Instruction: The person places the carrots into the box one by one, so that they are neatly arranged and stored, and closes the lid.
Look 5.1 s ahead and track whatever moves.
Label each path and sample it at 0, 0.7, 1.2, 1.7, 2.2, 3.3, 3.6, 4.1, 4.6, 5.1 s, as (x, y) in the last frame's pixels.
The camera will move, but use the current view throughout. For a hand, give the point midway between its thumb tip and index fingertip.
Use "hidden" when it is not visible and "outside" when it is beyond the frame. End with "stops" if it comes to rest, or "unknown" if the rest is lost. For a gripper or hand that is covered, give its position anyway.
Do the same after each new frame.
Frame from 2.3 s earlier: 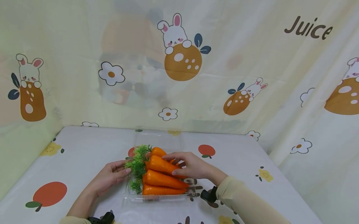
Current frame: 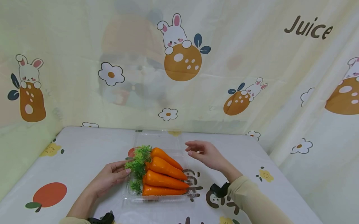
left hand: (139, 164) (139, 164) (139, 164) (139, 164) (140, 164) (140, 164) (140, 164) (140, 164) (139, 166) (129, 161)
right hand: (192, 148) (196, 145) (192, 145) (189, 146) (190, 146) (193, 147) (193, 150) (194, 154) stops

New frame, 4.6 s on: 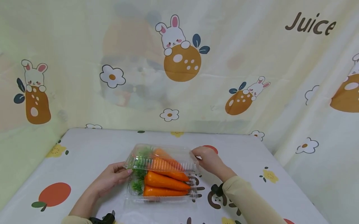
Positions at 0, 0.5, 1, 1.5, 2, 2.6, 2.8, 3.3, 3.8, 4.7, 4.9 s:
left hand: (140, 167) (130, 162) (135, 167) (137, 185) (135, 187) (135, 186) (134, 187) (131, 187) (134, 192) stops
right hand: (199, 156) (197, 156) (196, 156) (196, 157) (199, 157) (205, 182) (203, 187) (202, 194) (203, 197) (198, 196) (198, 195)

